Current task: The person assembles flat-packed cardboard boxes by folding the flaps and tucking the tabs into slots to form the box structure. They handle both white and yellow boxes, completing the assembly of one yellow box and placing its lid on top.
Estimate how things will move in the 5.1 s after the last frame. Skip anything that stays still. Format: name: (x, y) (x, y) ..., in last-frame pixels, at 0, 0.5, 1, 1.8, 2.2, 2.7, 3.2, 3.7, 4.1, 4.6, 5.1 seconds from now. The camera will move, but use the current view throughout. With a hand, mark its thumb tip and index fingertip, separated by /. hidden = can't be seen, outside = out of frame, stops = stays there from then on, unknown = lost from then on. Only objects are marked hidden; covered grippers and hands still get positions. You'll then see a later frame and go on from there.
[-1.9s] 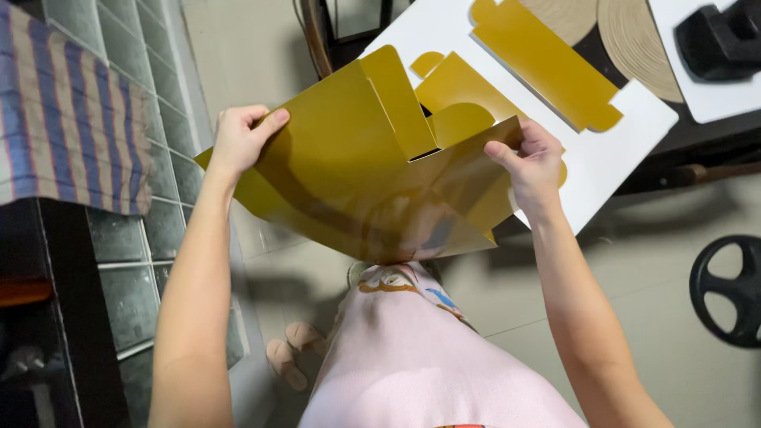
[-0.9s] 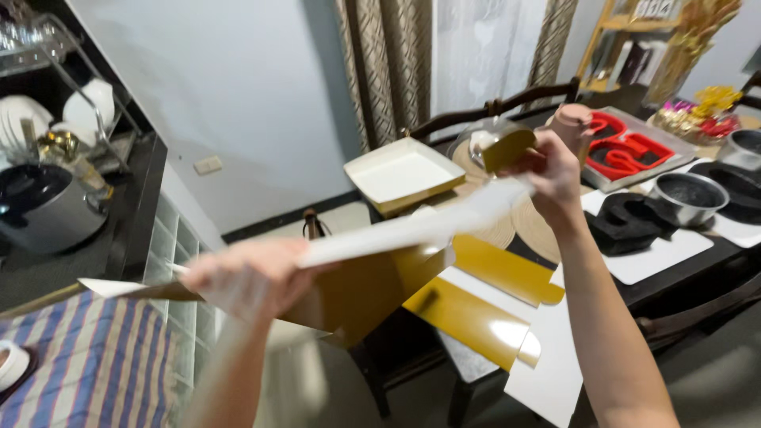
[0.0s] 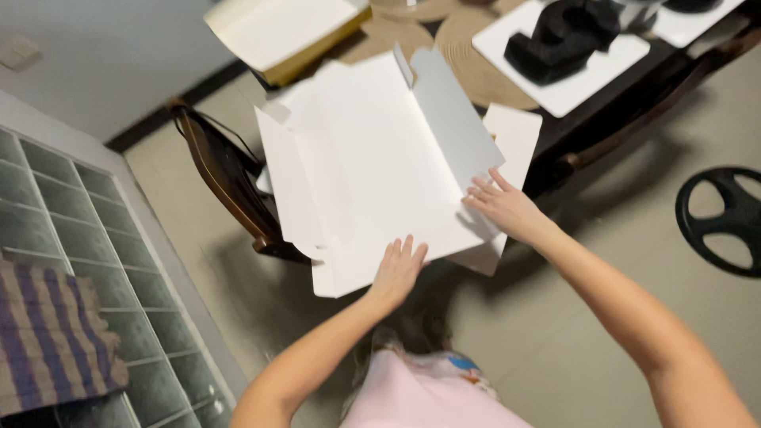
yellow cardboard box with white interior: (375, 166) (368, 155) (356, 167) (345, 147) (363, 175) (367, 166) (346, 159) (361, 172) (361, 169) (367, 177) (366, 170)
left hand: (426, 263)/(422, 245) (306, 311)/(324, 236) (287, 268)/(305, 242) (291, 220)/(292, 226) (309, 254)/(323, 219) (352, 227)/(346, 185) (294, 153)/(286, 135) (278, 135)/(257, 119) (277, 137)/(269, 121) (277, 145)/(277, 144) (268, 129)/(256, 115)
right hand: (485, 207)/(467, 196) (494, 208)/(454, 188) (475, 213)/(448, 187) (453, 145)/(460, 160) (478, 180)/(477, 175) (458, 202)/(466, 181) (429, 147)/(438, 139) (395, 87)/(399, 69) (404, 87)/(401, 73) (425, 104)/(411, 99) (427, 81)/(421, 73)

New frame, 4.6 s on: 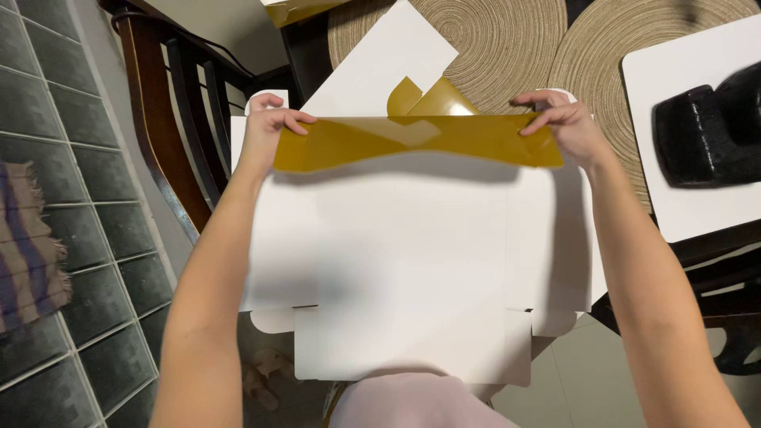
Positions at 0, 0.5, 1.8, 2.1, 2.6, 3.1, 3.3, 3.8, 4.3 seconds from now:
yellow cardboard box with white interior: (416, 226) (418, 217) (464, 401) outside outside outside outside outside outside
left hand: (304, 130)/(303, 133) (295, 113)/(281, 83) outside outside outside outside outside outside outside
right hand: (538, 137)/(524, 129) (561, 105)/(559, 91) (665, 363)/(636, 374) outside outside outside outside outside outside

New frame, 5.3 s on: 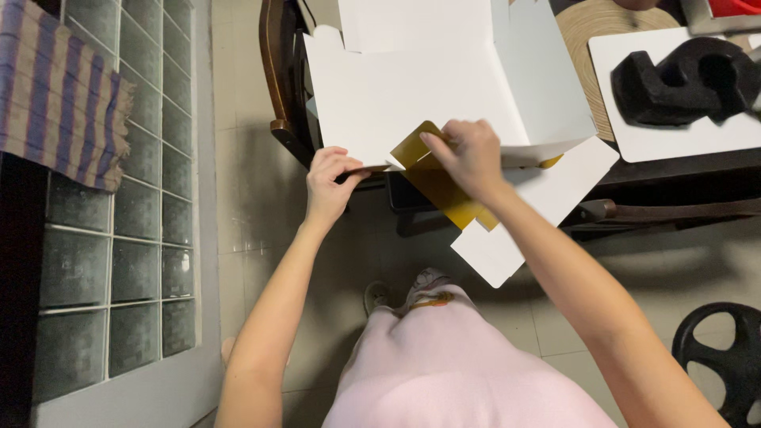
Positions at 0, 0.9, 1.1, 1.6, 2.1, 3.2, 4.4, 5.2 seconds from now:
yellow cardboard box with white interior: (434, 89) (459, 84) (454, 84) (460, 88) (452, 94) (471, 109) (493, 101) (470, 94)
left hand: (366, 171)/(360, 166) (425, 173)/(425, 162) (415, 175)/(432, 151) (437, 193)/(452, 159) (445, 205)/(472, 185) (362, 160)/(362, 155) (463, 183)/(441, 163) (462, 187)/(452, 168)
right hand: (422, 143)/(443, 145) (457, 158)/(470, 148) (456, 167)/(463, 154) (459, 172)/(467, 162) (463, 194)/(465, 189) (416, 182)/(417, 160) (471, 206)/(484, 175) (483, 209)/(484, 172)

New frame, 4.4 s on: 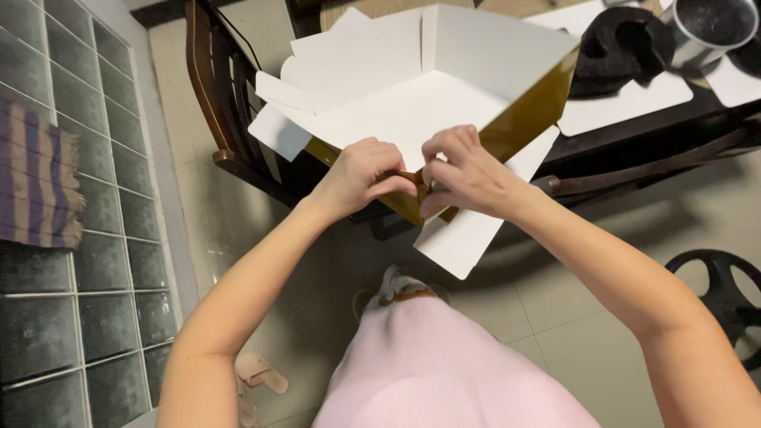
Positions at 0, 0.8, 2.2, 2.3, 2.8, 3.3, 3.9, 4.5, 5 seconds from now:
yellow cardboard box with white interior: (428, 107) (407, 103) (408, 100) (411, 103) (409, 108) (405, 105) (406, 115) (423, 125) (424, 132)
left hand: (414, 190)/(390, 174) (415, 194)/(402, 177) (354, 174)/(352, 177) (364, 176)/(360, 178) (362, 180)/(358, 182) (384, 193)/(372, 181) (373, 202)/(360, 195) (373, 202)/(371, 195) (392, 185)/(365, 176)
right hand: (427, 211)/(433, 179) (441, 211)/(436, 176) (390, 191)/(393, 183) (386, 184)/(393, 182) (411, 170)/(416, 169) (416, 178)/(422, 173) (380, 190)/(389, 187) (379, 193)/(387, 188) (474, 164)/(503, 130)

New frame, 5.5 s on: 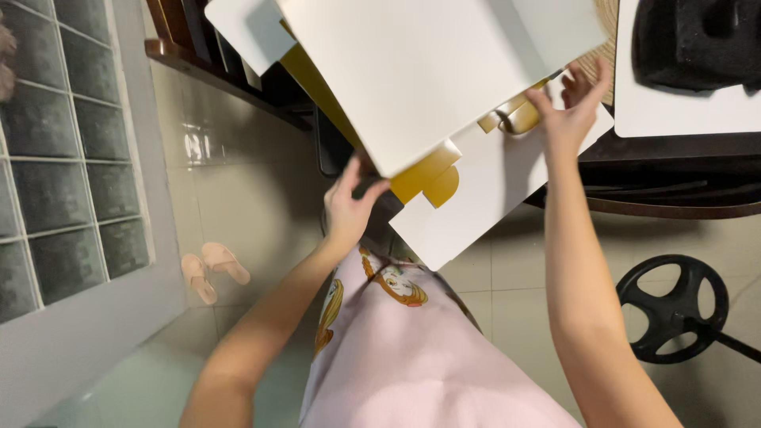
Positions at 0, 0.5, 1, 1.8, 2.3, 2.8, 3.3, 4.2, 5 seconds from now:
yellow cardboard box with white interior: (428, 65) (450, 79) (445, 63) (463, 82) (442, 104) (508, 20) (465, 83) (381, 177) (381, 177)
yellow box lid: hidden hidden outside outside outside outside outside outside (432, 64)
left hand: (382, 183)/(356, 152) (343, 105)/(329, 31) outside/(306, 15) (295, 67)/(311, 44) (325, 118)/(339, 77) outside outside outside (307, 71)/(310, 59)
right hand: (522, 95)/(590, 59) (448, 196)/(473, 179) (517, 214)/(509, 149) (560, 130)/(556, 119) (510, 170)/(511, 151) (613, 109)/(628, 85) (560, 101)/(592, 96) (624, 5)/outside (523, 138)/(536, 119)

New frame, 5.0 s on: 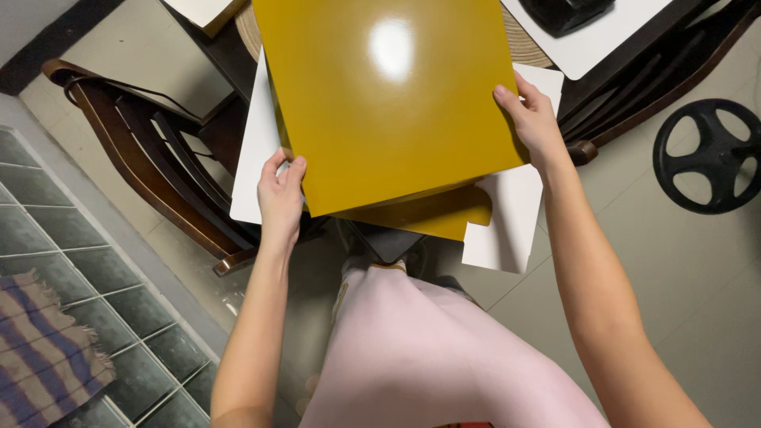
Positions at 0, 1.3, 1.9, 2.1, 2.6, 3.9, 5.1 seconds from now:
yellow cardboard box with white interior: (416, 197) (416, 197) (373, 179) (370, 179) (363, 187) outside outside
yellow box lid: (392, 89) (373, 59) (362, 47) (361, 48) (359, 68) outside hidden
yellow box lid: (204, 12) (204, 12) (204, 12) (204, 12) outside outside hidden
flat white and yellow box blank: (440, 214) (440, 214) (440, 214) (440, 214) (440, 214) (396, 162) (386, 165)
left hand: (300, 160)/(295, 150) outside (296, 67)/(265, 55) (284, 67)/(262, 58) (223, 31)/(198, 14) (255, 137)/(235, 114) (280, 184)/(295, 169)
right hand: (498, 89)/(497, 68) (452, 24)/outside (443, 15)/(464, 3) (468, 35)/(457, 47) (481, 136)/(464, 133) (472, 132)/(476, 125) (467, 224)/(464, 205)

